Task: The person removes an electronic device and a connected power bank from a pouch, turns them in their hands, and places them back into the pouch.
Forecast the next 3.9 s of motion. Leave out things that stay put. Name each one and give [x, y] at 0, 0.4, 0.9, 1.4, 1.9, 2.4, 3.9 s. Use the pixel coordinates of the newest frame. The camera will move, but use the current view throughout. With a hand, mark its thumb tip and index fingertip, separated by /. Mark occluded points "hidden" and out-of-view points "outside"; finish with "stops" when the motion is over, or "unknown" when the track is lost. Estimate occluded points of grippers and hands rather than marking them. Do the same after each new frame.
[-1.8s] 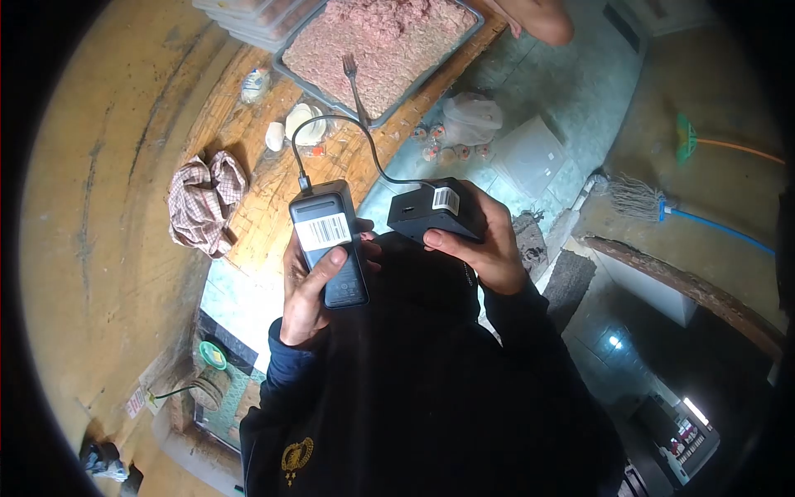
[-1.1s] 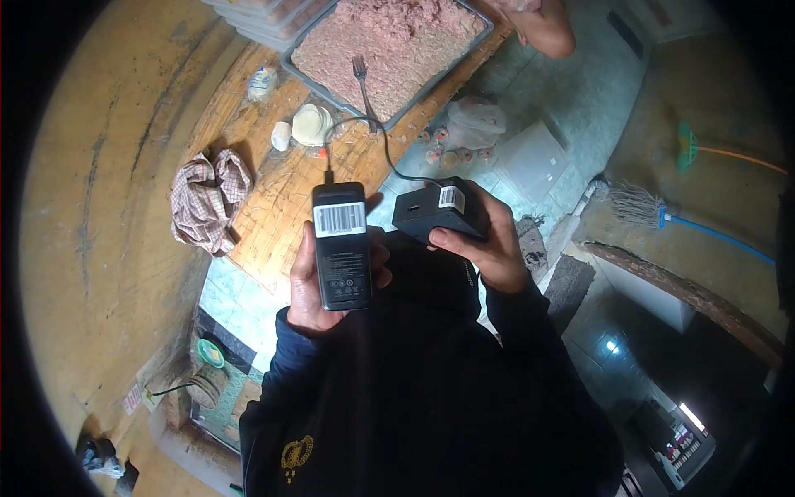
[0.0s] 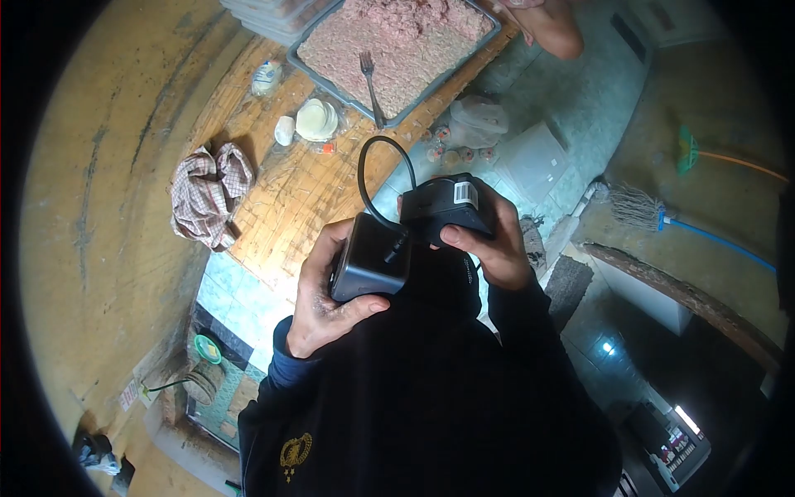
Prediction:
dark power bank with display: [370, 258] [267, 355] [270, 341] [273, 328] [276, 317] [288, 282] [295, 273]
black box device with cable: [447, 209] [447, 264] [441, 395] [453, 389] [431, 267] [403, 261] [393, 243]
left hand: [387, 310]/[362, 223] [181, 392]/[289, 260] outside/[252, 433] outside/[243, 400] [186, 354]/[262, 223] [213, 298]/[288, 203] [222, 259]/[293, 212]
right hand: [435, 233]/[438, 191] [452, 322]/[430, 216] [444, 471]/[417, 400] [453, 461]/[428, 374] [421, 318]/[416, 212] [391, 273]/[414, 221] [388, 273]/[384, 197]

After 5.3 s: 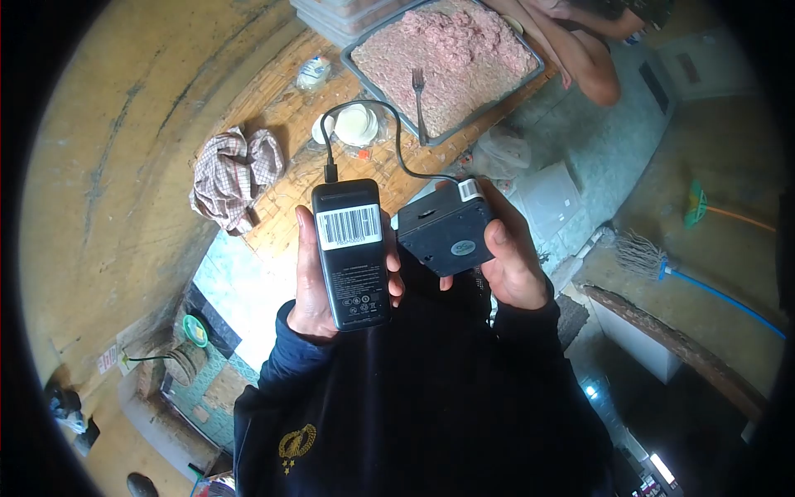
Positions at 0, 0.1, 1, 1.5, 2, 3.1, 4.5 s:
dark power bank with display: [352, 255] [349, 256] hidden hidden hidden hidden [323, 260]
black box device with cable: [445, 229] [450, 225] [430, 352] [411, 351] [362, 336] [352, 384] [422, 226]
left hand: [282, 211]/[382, 211] [280, 213]/[382, 213] [173, 428]/[224, 466] outside outside [208, 489]/[272, 487] [275, 265]/[341, 220]
right hand: [496, 221]/[446, 186] [498, 216]/[448, 183] [430, 431]/[370, 320] [424, 436]/[354, 327] [359, 338]/[342, 272] [359, 460]/[340, 442] [413, 245]/[415, 200]

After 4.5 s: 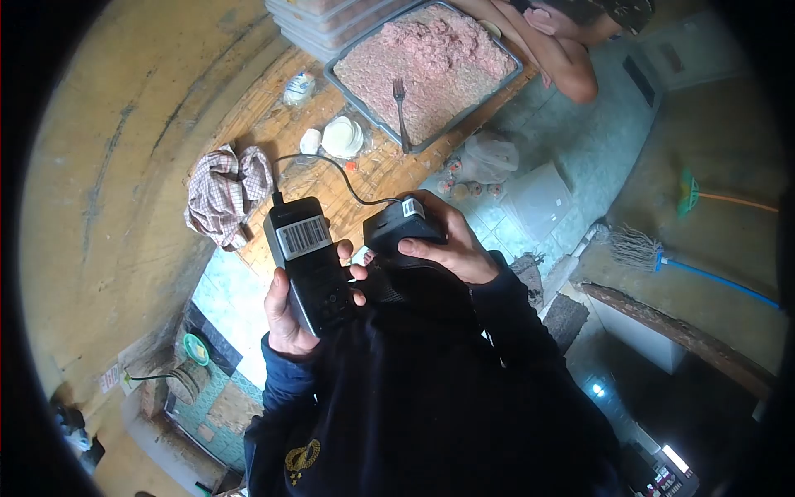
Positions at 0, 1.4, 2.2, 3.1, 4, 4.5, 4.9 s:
dark power bank with display: [309, 265] [336, 259] [358, 263] [363, 282] [359, 273] [364, 275] [364, 277]
black box device with cable: [404, 229] [415, 219] [388, 209] [376, 212] [383, 211] [393, 212] [393, 213]
left hand: [264, 271]/[325, 227] [364, 274]/[330, 229] [390, 285]/[356, 239] [357, 291]/[357, 257] [376, 283]/[348, 260] [392, 302]/[359, 253] [396, 303]/[349, 250]
right hand: [396, 247]/[396, 205] [404, 245]/[400, 201] [370, 236]/[383, 190] [362, 237]/[372, 195] [368, 240]/[378, 192] [380, 240]/[387, 192] [381, 238]/[384, 193]

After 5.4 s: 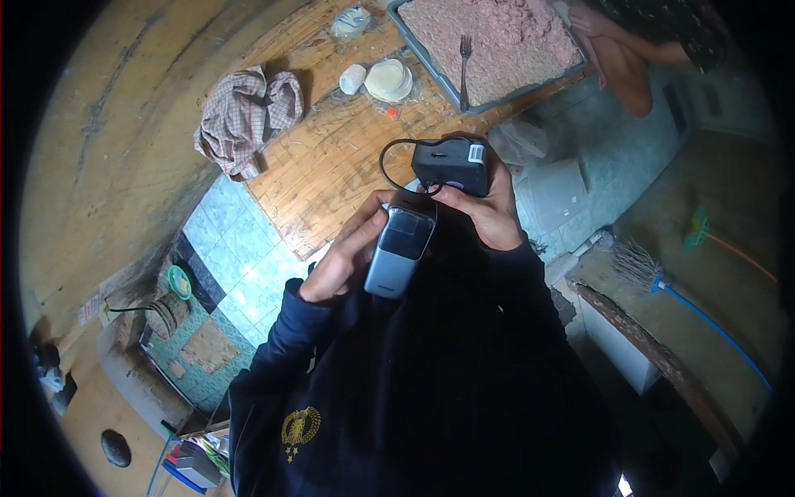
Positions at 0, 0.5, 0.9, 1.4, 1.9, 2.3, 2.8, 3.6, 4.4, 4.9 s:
dark power bank with display: [401, 245] [405, 253] [410, 258] [411, 262] [399, 260] [399, 279] [403, 296] [403, 296] [402, 292] [400, 290]
black box device with cable: [451, 165] [447, 163] [453, 167] [477, 158] [459, 172] [481, 182] [495, 190] [491, 192] [486, 189] [484, 186]
left hand: [381, 209]/[408, 200] [371, 218]/[427, 218] [368, 220]/[430, 221] [381, 229]/[423, 204] [368, 237]/[402, 184] [338, 260]/[403, 181] [325, 281]/[411, 188] [324, 280]/[413, 188] [324, 275]/[412, 182] [325, 270]/[410, 180]
right hand: [432, 190]/[444, 146] [432, 187]/[445, 141] [433, 191]/[451, 144] [466, 169]/[452, 140] [453, 187]/[440, 152] [465, 205]/[456, 161] [483, 221]/[464, 163] [477, 226]/[465, 164] [472, 224]/[459, 162] [469, 221]/[459, 158]

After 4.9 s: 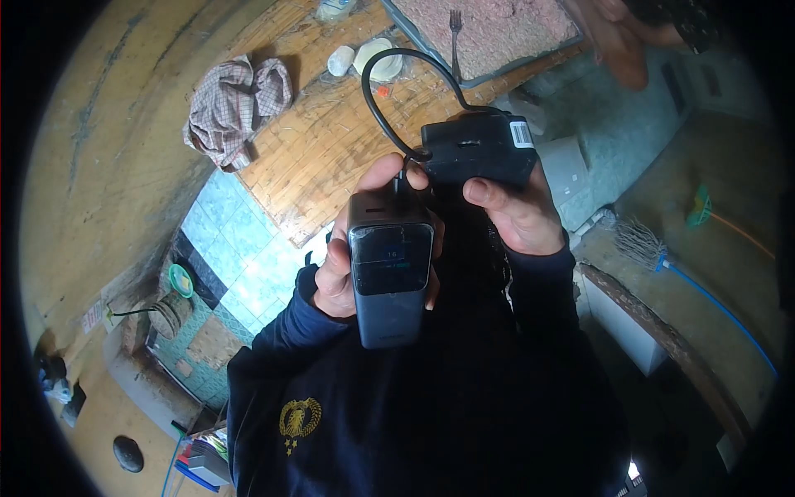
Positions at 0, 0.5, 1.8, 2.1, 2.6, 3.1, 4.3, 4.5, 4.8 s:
left hand: [306, 249]/[397, 148] [306, 249]/[397, 148] [309, 265]/[402, 158] [311, 285]/[398, 167] [307, 277]/[394, 163] [302, 263]/[391, 156] [298, 250]/[389, 147] stops

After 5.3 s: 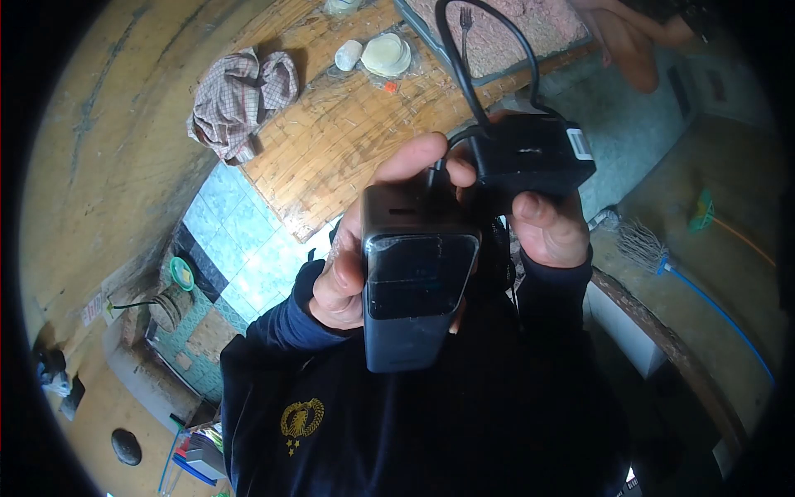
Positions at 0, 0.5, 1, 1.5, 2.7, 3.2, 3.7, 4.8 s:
dark power bank with display: [416, 276] [436, 280] [442, 278] [449, 271] [461, 271] [473, 279] [470, 278] [460, 269]
black box device with cable: [527, 159] [546, 163] [548, 161] [548, 158] [551, 158] hidden hidden [551, 156]
left hand: [306, 265]/[428, 125] [320, 275]/[452, 123] [327, 267]/[449, 123] [337, 257]/[454, 119] [318, 261]/[468, 116] [341, 277]/[483, 120] [341, 270]/[484, 121] [327, 251]/[470, 114]
right hand: [516, 202]/[482, 117] [536, 211]/[500, 112] [539, 207]/[503, 107] [537, 199]/[504, 111] [539, 200]/[508, 111] unknown

